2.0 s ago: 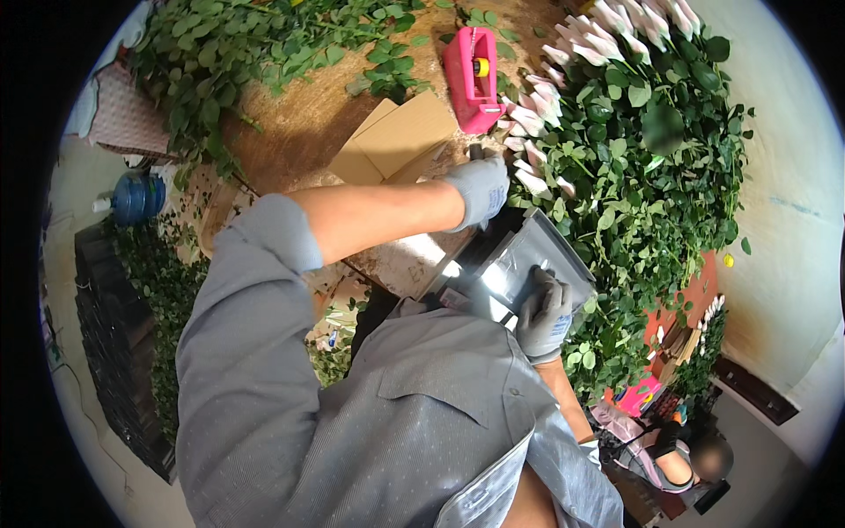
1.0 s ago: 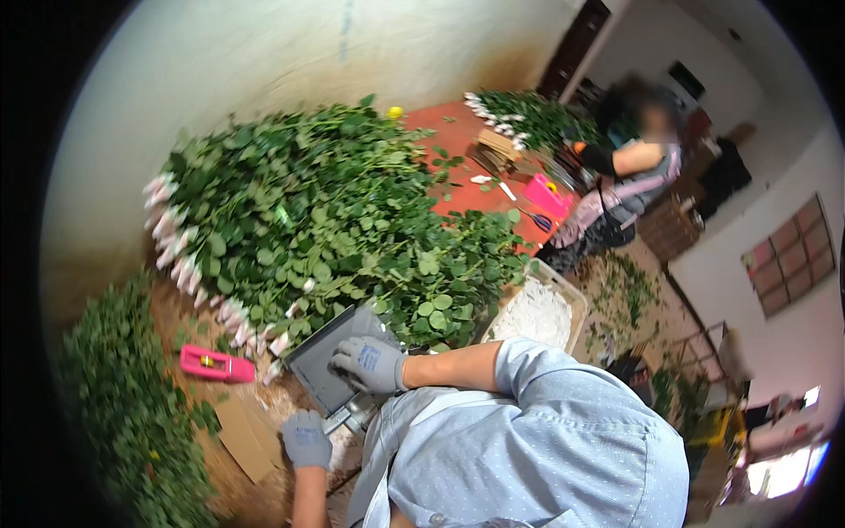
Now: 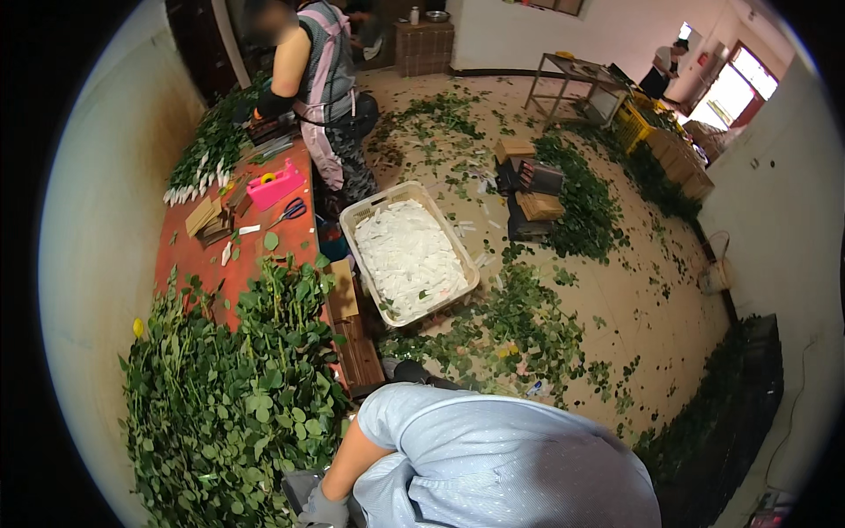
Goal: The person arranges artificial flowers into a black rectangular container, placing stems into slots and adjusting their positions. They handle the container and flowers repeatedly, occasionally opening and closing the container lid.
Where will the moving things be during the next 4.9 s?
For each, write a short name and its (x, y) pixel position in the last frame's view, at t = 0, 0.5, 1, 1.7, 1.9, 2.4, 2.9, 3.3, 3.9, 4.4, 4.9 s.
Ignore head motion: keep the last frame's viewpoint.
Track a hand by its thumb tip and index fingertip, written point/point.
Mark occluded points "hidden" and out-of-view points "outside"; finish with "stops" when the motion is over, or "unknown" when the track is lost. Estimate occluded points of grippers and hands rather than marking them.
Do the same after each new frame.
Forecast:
rose bouquet in black wrapper: (309, 494) (318, 491) (327, 488) (331, 485) (333, 486) (332, 486) (329, 512) (333, 476) (334, 495) stops
silver plier stapler: outside (274, 489) (266, 443) (316, 457) (320, 457) (316, 442) outside (402, 527) outside stops
left hand: (344, 482)/(324, 478) (342, 475)/(316, 466) (364, 508)/(328, 503) (368, 508)/(334, 504) (368, 507)/(334, 503) (368, 506)/(334, 502) outside outside (402, 513)/outside stops
right hand: outside/(299, 513) (308, 501)/(288, 487) (301, 461)/(273, 447) (330, 437)/(326, 431) (333, 438)/(327, 432) (339, 434)/(331, 417) (324, 527)/(286, 515) (301, 437)/(284, 439) outside outside outside

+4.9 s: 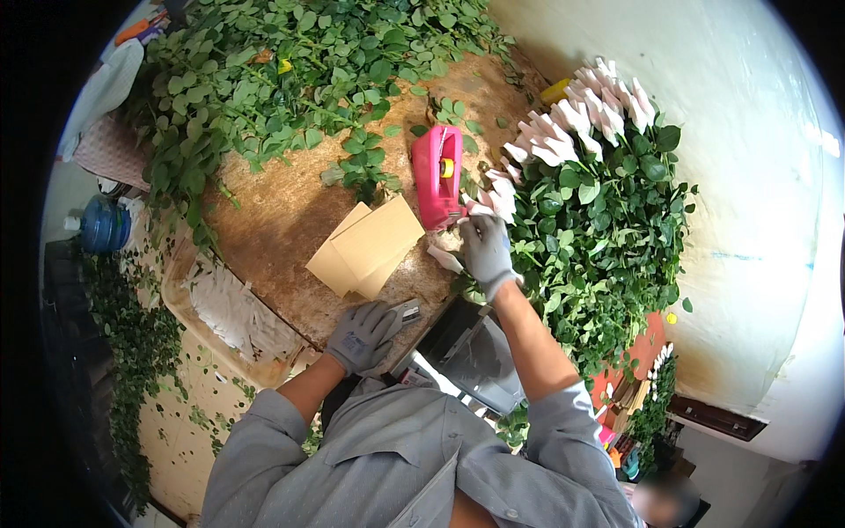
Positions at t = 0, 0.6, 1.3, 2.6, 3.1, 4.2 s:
silver plier stapler: (401, 315) (403, 312) (399, 310) (372, 320) stops
left hand: (387, 346)/(391, 314) (388, 339)/(392, 307) (385, 333)/(389, 301) (438, 339)/(442, 321) (429, 246)/(449, 249) (441, 199)/(451, 204)
right hand: (461, 224)/(466, 224) (446, 254)/(454, 250) (529, 351)/(514, 362) (468, 206)/(472, 206) (467, 266)/(472, 270) (484, 353)/(474, 352)

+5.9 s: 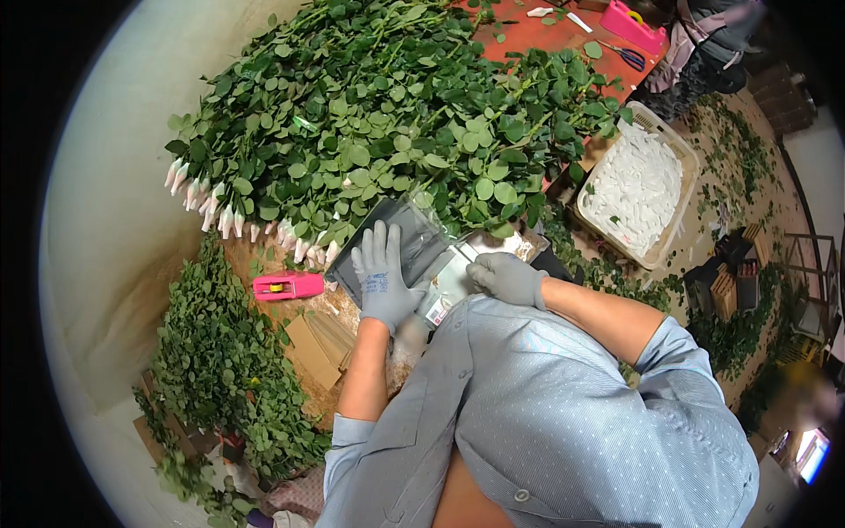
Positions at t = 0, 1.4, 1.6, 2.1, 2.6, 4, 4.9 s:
rose bouquet in black wrapper: (393, 251) (391, 255) (394, 247) (391, 253) (461, 286) (684, 367) (684, 341)
left hand: (424, 283)/(394, 225) (368, 301)/(338, 288) (381, 288)/(351, 273) (373, 285)/(354, 267) (373, 405)/(350, 355) (692, 321)/(691, 318) (690, 307)/(696, 292)
right hand: (469, 270)/(478, 281) (454, 227)/(454, 240) (450, 207)/(446, 212) (444, 204)/(440, 203) (585, 240)/(567, 235) (688, 370)/(690, 340) (682, 352)/(683, 325)

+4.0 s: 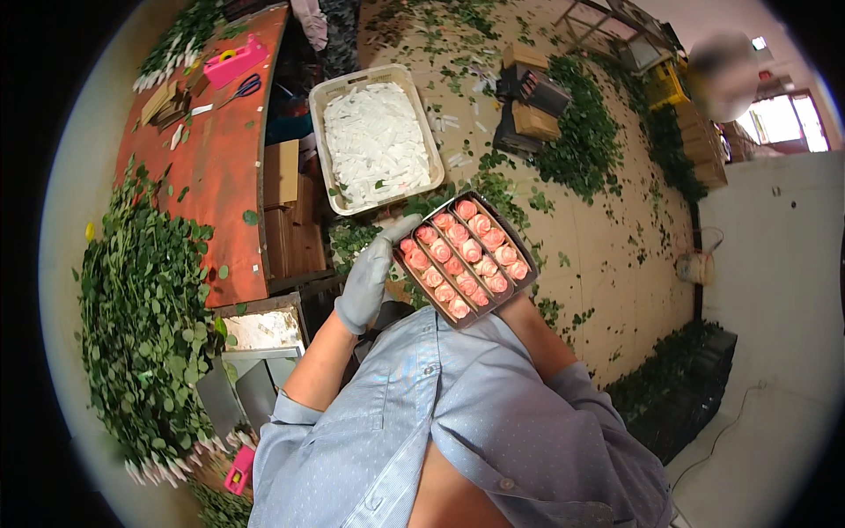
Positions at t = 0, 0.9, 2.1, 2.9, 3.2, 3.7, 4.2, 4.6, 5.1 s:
rose bouquet in black wrapper: (465, 259) (438, 242) (428, 226) (426, 230) (427, 229) (457, 205) (518, 222) (482, 213) (481, 201)
left hand: (387, 241)/(416, 221) (371, 234)/(382, 207) (389, 249)/(393, 227) (373, 235)/(364, 240) (384, 243)/(378, 250) (337, 258)/(330, 262) (361, 350)/(354, 353) (358, 349)/(353, 353) (352, 333)/(352, 335)
right hand: (485, 249)/(458, 226) (466, 241)/(439, 223) (484, 234)/(465, 227) (488, 230)/(473, 231) (488, 227)/(475, 227) (512, 230)/(499, 221) (537, 230)/(523, 201) (494, 234)/(495, 199) (479, 236)/(476, 208)

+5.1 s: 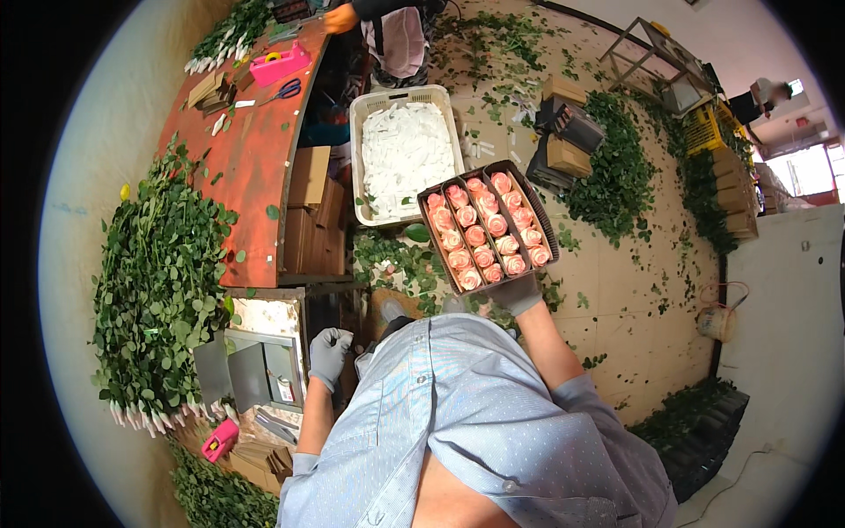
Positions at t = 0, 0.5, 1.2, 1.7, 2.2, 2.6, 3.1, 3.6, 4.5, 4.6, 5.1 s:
rose bouquet in black wrapper: (487, 228) (472, 238) (435, 239) (424, 252) (420, 244) (418, 241) (420, 238) (407, 246) (463, 246) (471, 241) (462, 238)
left hand: (348, 336)/(348, 338) (347, 329)/(346, 320) (376, 271)/(372, 254) (394, 277)/(391, 257) (382, 269)/(376, 249) (380, 260)/(375, 242) (380, 257)/(380, 240) (368, 267)/(360, 250) (303, 308)/(301, 311) (307, 315)/(306, 319) (339, 344)/(341, 339)
right hand: (481, 262)/(482, 235) (470, 268)/(475, 231) (458, 272)/(441, 248) (465, 272)/(446, 259) (487, 254)/(468, 247) (486, 248)/(468, 242) (479, 258)/(462, 247) (483, 252)/(474, 255) (470, 268)/(460, 241) (466, 268)/(461, 239) (458, 267)/(458, 233)

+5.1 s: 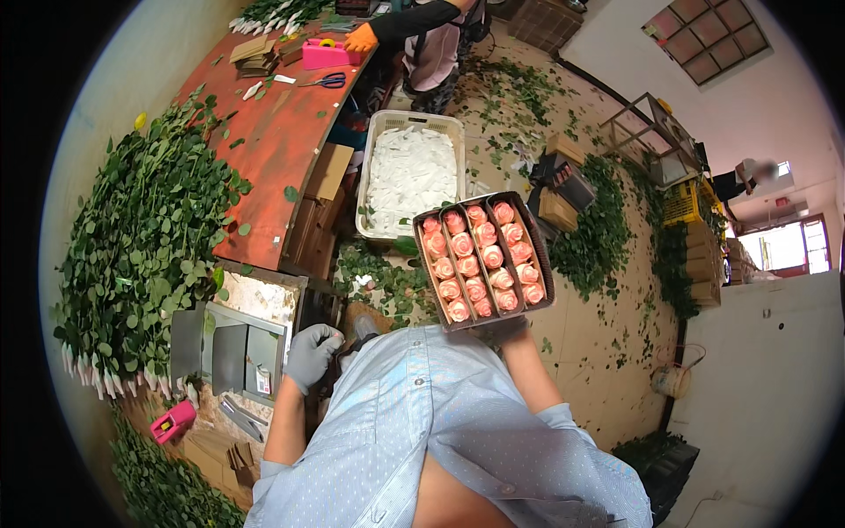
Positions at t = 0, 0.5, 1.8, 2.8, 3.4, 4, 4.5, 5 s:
rose bouquet in black wrapper: (482, 260) (491, 249) (424, 249) (264, 298) (275, 285) (272, 292) (279, 278) (277, 285)
left hand: (338, 340)/(338, 336) (337, 352)/(329, 338) (382, 274)/(384, 255) (259, 349)/(259, 331) (283, 333)/(284, 328) (281, 334)/(280, 331) (290, 309)/(276, 315) (289, 322)/(280, 323)
right hand: (473, 285)/(478, 254) (469, 289)/(480, 257) (485, 270)/(466, 260) (292, 239)/(293, 240) (287, 235)/(297, 239) (284, 239)/(298, 250) (287, 227)/(299, 243) (280, 194)/(300, 193)

